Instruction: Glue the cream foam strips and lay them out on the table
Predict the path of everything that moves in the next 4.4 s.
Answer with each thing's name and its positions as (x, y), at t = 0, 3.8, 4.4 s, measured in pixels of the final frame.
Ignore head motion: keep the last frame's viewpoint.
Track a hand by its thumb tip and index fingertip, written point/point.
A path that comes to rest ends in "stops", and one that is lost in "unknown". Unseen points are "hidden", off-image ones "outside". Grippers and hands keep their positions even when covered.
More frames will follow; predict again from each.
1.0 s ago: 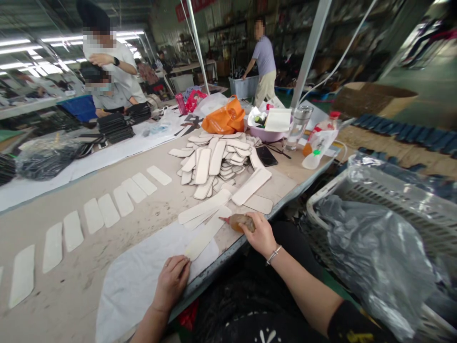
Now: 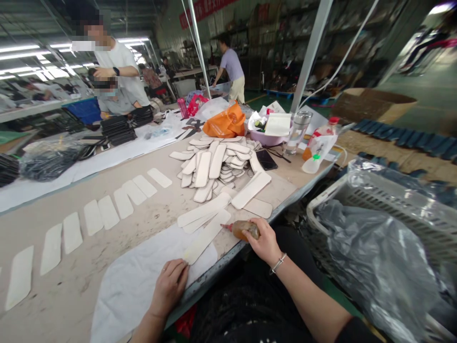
glue squeeze bottle with red nozzle: (243, 230) (252, 231) (269, 234)
left hand: (187, 269)/(189, 264) (124, 288)/(125, 279) (188, 224)/(190, 225)
right hand: (247, 231)/(250, 224) (264, 226)/(262, 223) (284, 228)/(280, 223)

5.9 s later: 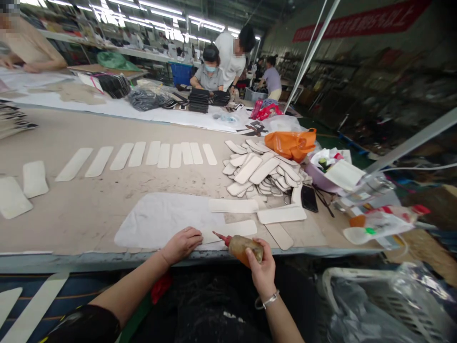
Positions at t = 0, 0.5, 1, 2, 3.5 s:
glue squeeze bottle with red nozzle: (243, 249) (224, 245) (266, 244) (232, 255) (274, 241)
right hand: (249, 250)/(254, 242) (228, 247)/(232, 239) (269, 244)/(276, 241) (236, 257)/(240, 249) (276, 242)/(284, 238)

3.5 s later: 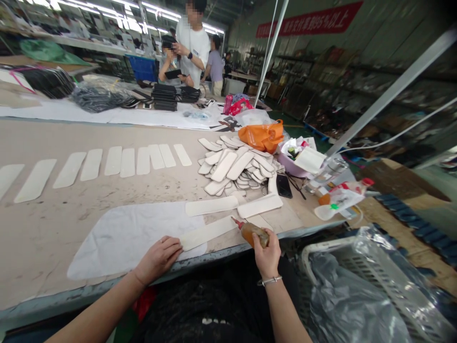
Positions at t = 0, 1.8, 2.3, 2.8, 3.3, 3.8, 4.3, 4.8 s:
glue squeeze bottle with red nozzle: (253, 234) hidden hidden (260, 247) (265, 245) (265, 247) (263, 252) (251, 250)
long cream foam strip: (207, 232) outside outside stops
long cream foam strip: (212, 205) (212, 205) (212, 205) (212, 205) (213, 206) (213, 206) (215, 209) (208, 231)
left hand: (178, 252)/(183, 248) outside unknown

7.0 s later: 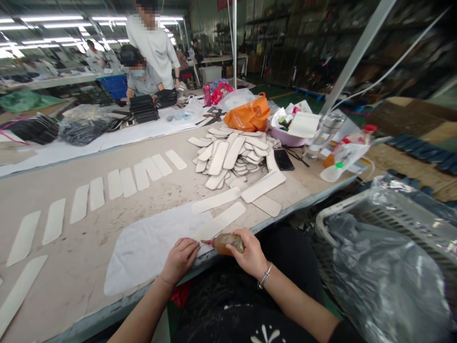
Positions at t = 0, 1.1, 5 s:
glue squeeze bottle with red nozzle: (227, 244) (255, 220) (272, 222)
long cream foam strip: (220, 222) (219, 222) (49, 265)
left hand: (197, 249)/(201, 247) (198, 247)/(201, 245) (147, 240)/(148, 235)
right hand: (230, 245)/(232, 236) (257, 223)/(260, 216) (284, 220)/(283, 215)

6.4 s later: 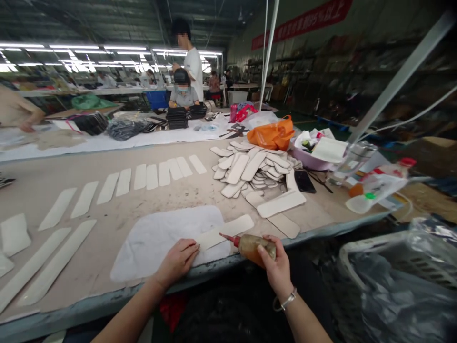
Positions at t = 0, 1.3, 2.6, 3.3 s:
glue squeeze bottle with red nozzle: (255, 249) (266, 232) (270, 237) (267, 236)
right hand: (260, 248)/(265, 239) (268, 233)/(275, 227) (270, 238)/(276, 232) (268, 237)/(274, 231)

